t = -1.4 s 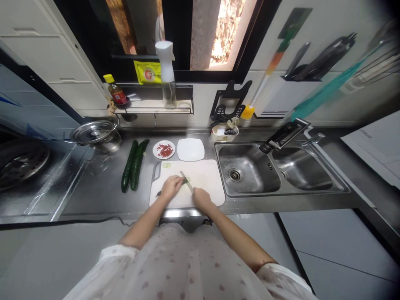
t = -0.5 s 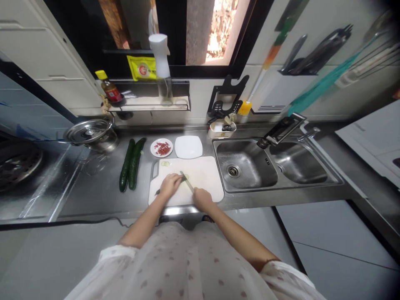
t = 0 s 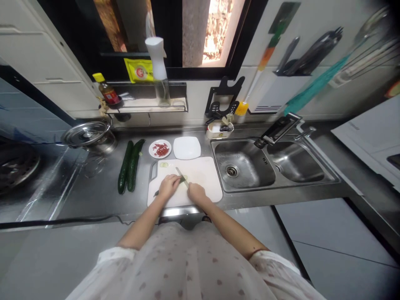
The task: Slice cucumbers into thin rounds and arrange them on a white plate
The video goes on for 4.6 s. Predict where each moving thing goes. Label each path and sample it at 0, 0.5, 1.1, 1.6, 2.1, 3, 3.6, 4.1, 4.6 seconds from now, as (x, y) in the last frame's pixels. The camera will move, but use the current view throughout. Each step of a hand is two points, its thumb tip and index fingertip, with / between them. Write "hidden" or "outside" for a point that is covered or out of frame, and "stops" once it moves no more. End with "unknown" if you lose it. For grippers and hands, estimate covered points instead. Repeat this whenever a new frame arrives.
kitchen knife: (184, 179) (185, 181) (191, 190) (194, 192) (200, 183) (200, 182) (198, 181) (195, 182) (194, 182)
thin cucumber slice: hidden hidden (185, 177) (185, 177) (185, 177) (185, 173) (166, 165) stops
left hand: (179, 180)/(182, 178) (179, 180)/(182, 178) (180, 180)/(182, 179) (179, 180)/(182, 178) (184, 180)/(184, 175) (186, 174)/(185, 175) (168, 165)/(165, 165) (164, 165)/(165, 164) (164, 164)/(165, 164)
right hand: (191, 188)/(189, 188) (192, 189)/(190, 188) (198, 200)/(196, 199) (201, 201)/(200, 202) (205, 190)/(204, 191) (206, 190)/(204, 191) (204, 189)/(203, 191) (200, 190)/(199, 191) (200, 190)/(199, 191)

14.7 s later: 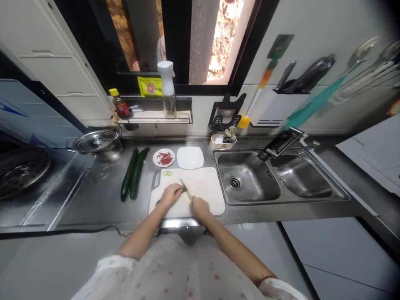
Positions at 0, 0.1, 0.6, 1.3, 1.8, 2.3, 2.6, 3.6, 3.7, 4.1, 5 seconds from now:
kitchen knife: (188, 193) (187, 192) (185, 186) (191, 198) (194, 200) (197, 195) (197, 192) (197, 197) stops
thin cucumber slice: hidden hidden hidden hidden hidden hidden (187, 186) (189, 190) (189, 190) (188, 188) (172, 174)
left hand: (182, 189)/(185, 188) (182, 189)/(185, 188) (182, 190)/(185, 188) (182, 190)/(185, 189) (182, 189)/(185, 188) (180, 190)/(181, 186) (171, 182)/(172, 179) (189, 190)/(189, 189) (189, 190)/(190, 189) (185, 187)/(186, 187) (171, 174)/(171, 173)
right hand: (194, 202)/(193, 202) (194, 201)/(192, 200) (191, 195)/(189, 194) (197, 207)/(196, 207) (201, 209)/(200, 210) (204, 204)/(203, 205) (206, 202)/(204, 199) (205, 202)/(203, 195) (206, 203)/(203, 195) (206, 205)/(203, 197) (211, 206)/(208, 198)

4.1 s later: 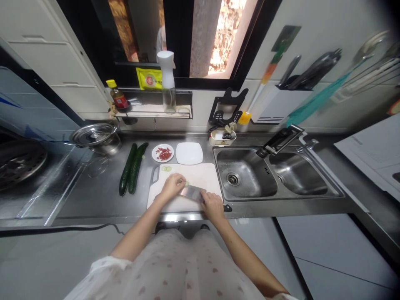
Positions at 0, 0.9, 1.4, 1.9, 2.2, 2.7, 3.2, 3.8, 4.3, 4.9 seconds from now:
kitchen knife: (195, 194) (198, 193) (198, 191) (197, 191) (198, 191) (199, 188) (200, 178) (191, 180) (186, 181) (186, 182)
thin cucumber slice: (187, 183) (171, 169) stops
left hand: (183, 182)/(185, 182) (170, 169)/(169, 168) (167, 168)/(168, 166) (167, 169)/(166, 168) (165, 170)/(164, 168) (164, 171)/(164, 169) (170, 182)/(170, 181) (179, 184)/(182, 183) stops
right hand: (204, 200)/(201, 192) (209, 201)/(207, 193) (209, 201)/(206, 192) (207, 199)/(205, 191) (208, 200)/(206, 191) (208, 197)/(205, 191) (205, 187)/(203, 187) (195, 186)/(196, 189) (190, 187)/(190, 190) (192, 191)/(191, 192)

